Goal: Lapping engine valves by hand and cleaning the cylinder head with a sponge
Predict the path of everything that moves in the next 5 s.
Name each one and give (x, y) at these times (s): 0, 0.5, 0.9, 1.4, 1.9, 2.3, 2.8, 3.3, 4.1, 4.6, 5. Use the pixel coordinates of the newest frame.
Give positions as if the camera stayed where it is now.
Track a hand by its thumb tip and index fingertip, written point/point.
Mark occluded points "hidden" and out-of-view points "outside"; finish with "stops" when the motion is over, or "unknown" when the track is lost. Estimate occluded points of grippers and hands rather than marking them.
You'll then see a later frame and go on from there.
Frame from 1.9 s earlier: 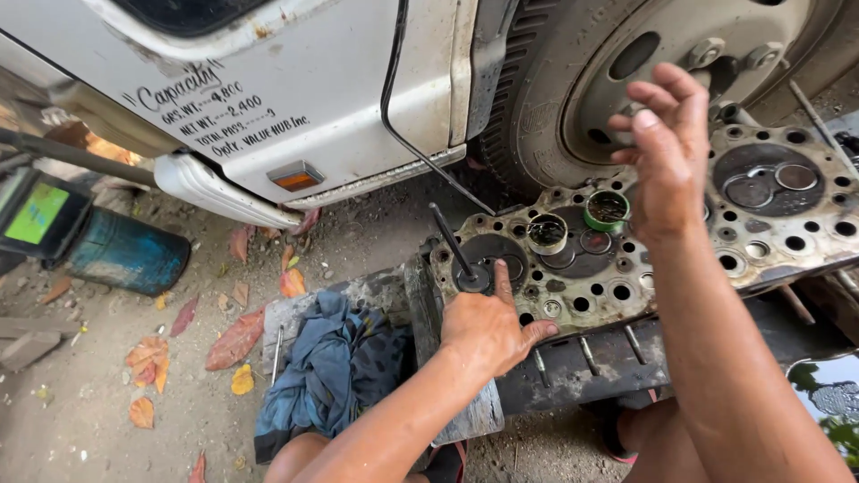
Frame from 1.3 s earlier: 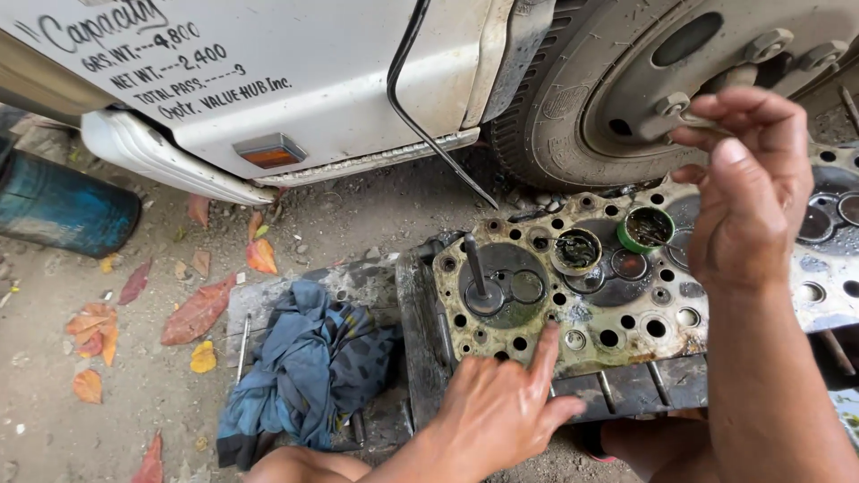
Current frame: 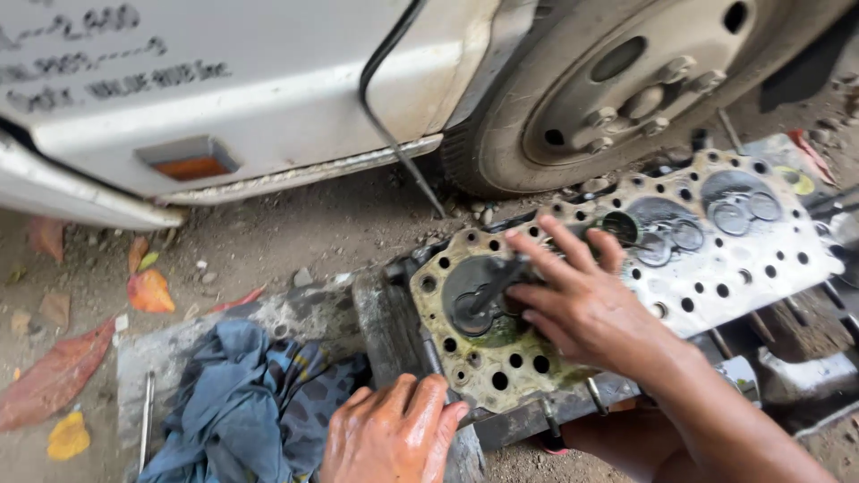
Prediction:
blue cloth rag: (248, 407) (248, 407) (248, 407) (248, 407) (248, 407) (248, 407) (256, 410) (266, 406) (219, 385) (244, 420) (244, 420)
left hand: (455, 407)/(435, 399) (409, 382)/(392, 363) (415, 371)/(402, 355) (418, 370)/(408, 355) (469, 387)/(447, 382) (457, 387)/(432, 380) (295, 405)/(248, 371) (264, 379)/(245, 386) (137, 382)/(156, 400) (211, 351)/(197, 338) (340, 324)/(315, 366)
right hand: (534, 314)/(514, 293) (522, 313)/(514, 297) (531, 316)/(525, 310) (531, 321)/(521, 310) (572, 305)/(541, 299) (577, 328)/(524, 307) (588, 260)/(581, 247) (673, 188)/(674, 210) (189, 383)/(189, 380) (289, 458)/(318, 449) (600, 149)/(597, 160)

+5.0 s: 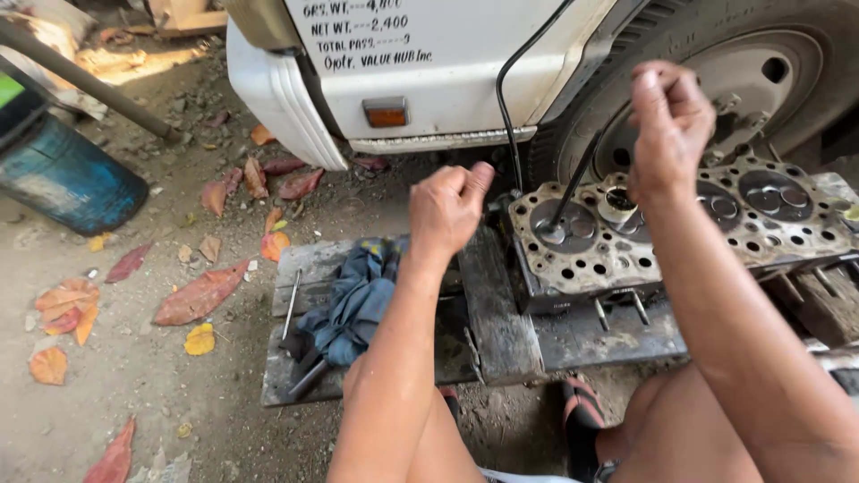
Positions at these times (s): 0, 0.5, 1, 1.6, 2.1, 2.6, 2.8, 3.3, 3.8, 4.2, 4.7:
black valve lapping stick with suction cup: (580, 170) (584, 177) (586, 163) (582, 165) (579, 166) (573, 182) (577, 160) (589, 166) (598, 169) (593, 174) (565, 168)
left hand: (487, 168)/(460, 207) (556, 105)/(560, 106) (618, 81)/(613, 58) (614, 85)/(607, 51) (594, 87)/(586, 55) (589, 114)/(571, 77) (623, 120)/(622, 76) (622, 125)/(624, 83) (618, 120)/(620, 76) (606, 113)/(609, 78) (554, 94)/(553, 64)
right hand: (638, 80)/(637, 88) (613, 106)/(584, 97) (595, 104)/(580, 79) (617, 79)/(592, 63) (621, 83)/(594, 67) (626, 81)/(592, 69) (592, 103)/(560, 87) (602, 99)/(556, 87) (617, 95)/(589, 83) (606, 102)/(585, 91) (587, 118)/(549, 105)

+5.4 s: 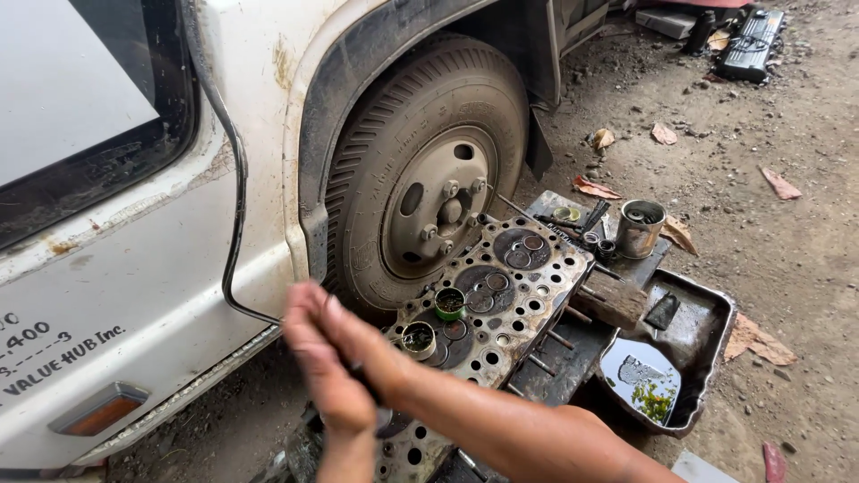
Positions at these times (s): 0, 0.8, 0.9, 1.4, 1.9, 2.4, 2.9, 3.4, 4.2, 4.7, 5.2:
black valve lapping stick with suction cup: (360, 376) (338, 381) (343, 385) (372, 369) (344, 380) (358, 379) (379, 363) (329, 381) (344, 387) (376, 368) (356, 383)
left hand: (306, 343)/(319, 286) (278, 349)/(275, 279) (287, 353)/(283, 283) (319, 358)/(310, 297) (279, 347)/(288, 289) (307, 353)/(297, 287) (355, 354)/(337, 281) (265, 340)/(264, 289) (290, 343)/(281, 288) (359, 366)/(337, 290) (309, 345)/(305, 289)
right hand: (331, 308)/(299, 299) (321, 333)/(292, 308) (322, 326)/(293, 303) (344, 285)/(322, 265) (333, 307)/(309, 284) (349, 282)/(324, 263) (349, 286)/(322, 265) (317, 340)/(292, 313) (345, 324)/(320, 296) (342, 288)/(318, 266) (345, 316)/(323, 289)

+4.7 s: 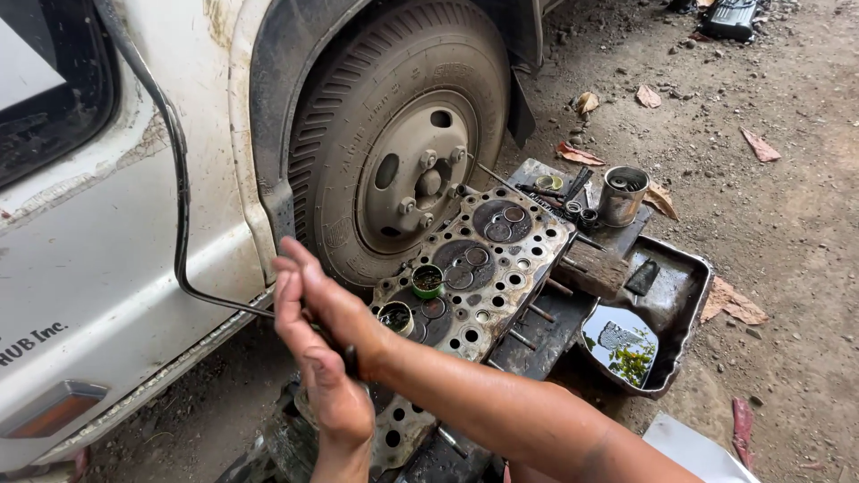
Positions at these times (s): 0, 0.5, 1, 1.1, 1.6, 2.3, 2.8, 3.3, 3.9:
black valve lapping stick with suction cup: (344, 354) (322, 370) (308, 385) (336, 361) (317, 372) (339, 366) (305, 369) (333, 359) (292, 374)
left hand: (317, 358)/(296, 273) (261, 336)/(260, 272) (260, 343)/(254, 263) (313, 349)/(299, 268) (279, 350)/(270, 268) (310, 351)/(294, 269) (231, 331)/(216, 273) (280, 354)/(269, 280) (215, 349)/(218, 284)
right hand: (302, 270)/(280, 246) (307, 300)/(285, 271) (281, 329)/(255, 297) (305, 284)/(284, 254) (291, 306)/(268, 274) (299, 287)/(281, 255) (310, 264)/(284, 241) (289, 276)/(267, 247) (271, 327)/(243, 293)

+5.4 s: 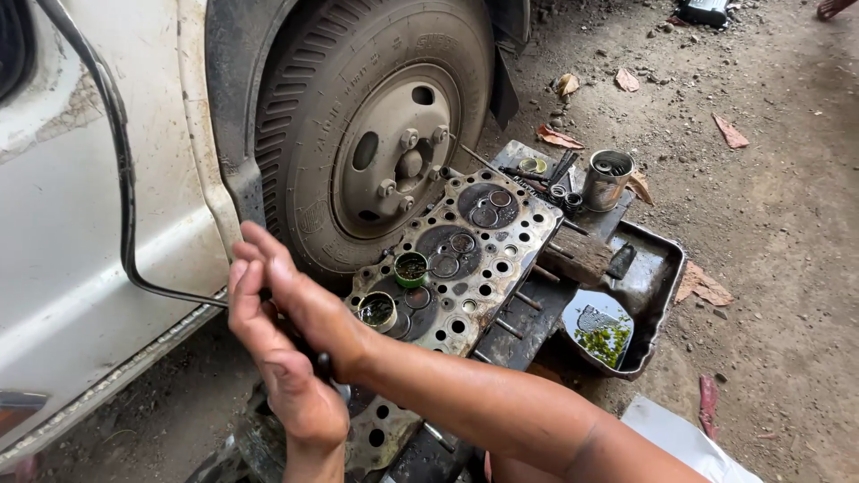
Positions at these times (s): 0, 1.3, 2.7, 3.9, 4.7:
black valve lapping stick with suction cup: (314, 357) (285, 378) (304, 337) hidden (285, 356)
left hand: (273, 364)/(253, 264) (197, 351)/(204, 266) (233, 287)/(200, 246) (284, 352)/(251, 277) (198, 306)/(162, 258)
right hand: (262, 260)/(248, 230) (254, 331)/(228, 276) (272, 266)/(226, 277) (264, 276)/(218, 268) (252, 293)/(214, 274)

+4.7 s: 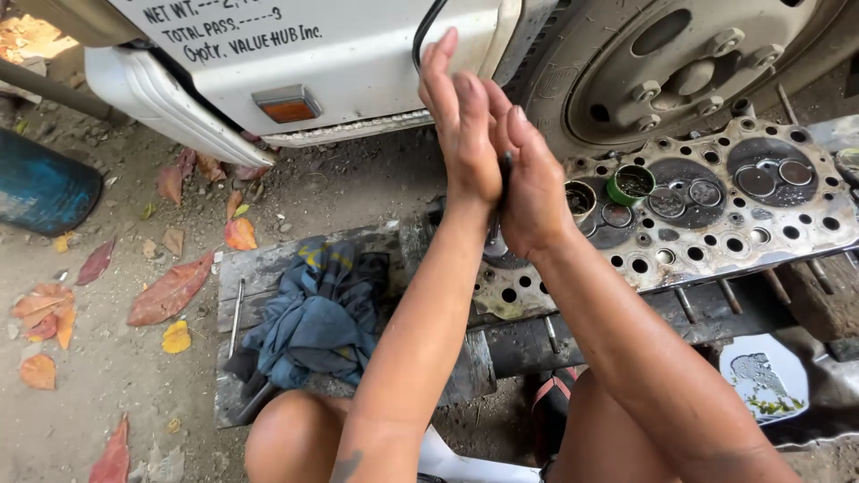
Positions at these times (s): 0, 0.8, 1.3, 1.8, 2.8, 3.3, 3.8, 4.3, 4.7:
black valve lapping stick with suction cup: (503, 181) (535, 176) (539, 182) (519, 185) (521, 176) (522, 171) (521, 172) (520, 174) (523, 168)
left hand: (481, 92)/(465, 35) (475, 77)/(464, 32) (527, 156)/(509, 82) (511, 107)/(498, 38) (529, 128)/(513, 59) (516, 83)/(495, 16) (558, 120)/(532, 60) (496, 67)/(486, 23) (504, 81)/(488, 30)
right hand: (521, 107)/(485, 76) (541, 104)/(496, 75) (547, 96)/(512, 69) (546, 102)/(492, 76) (551, 94)/(508, 62) (532, 104)/(505, 70) (536, 104)/(484, 99) (544, 106)/(487, 104) (535, 106)/(499, 93)

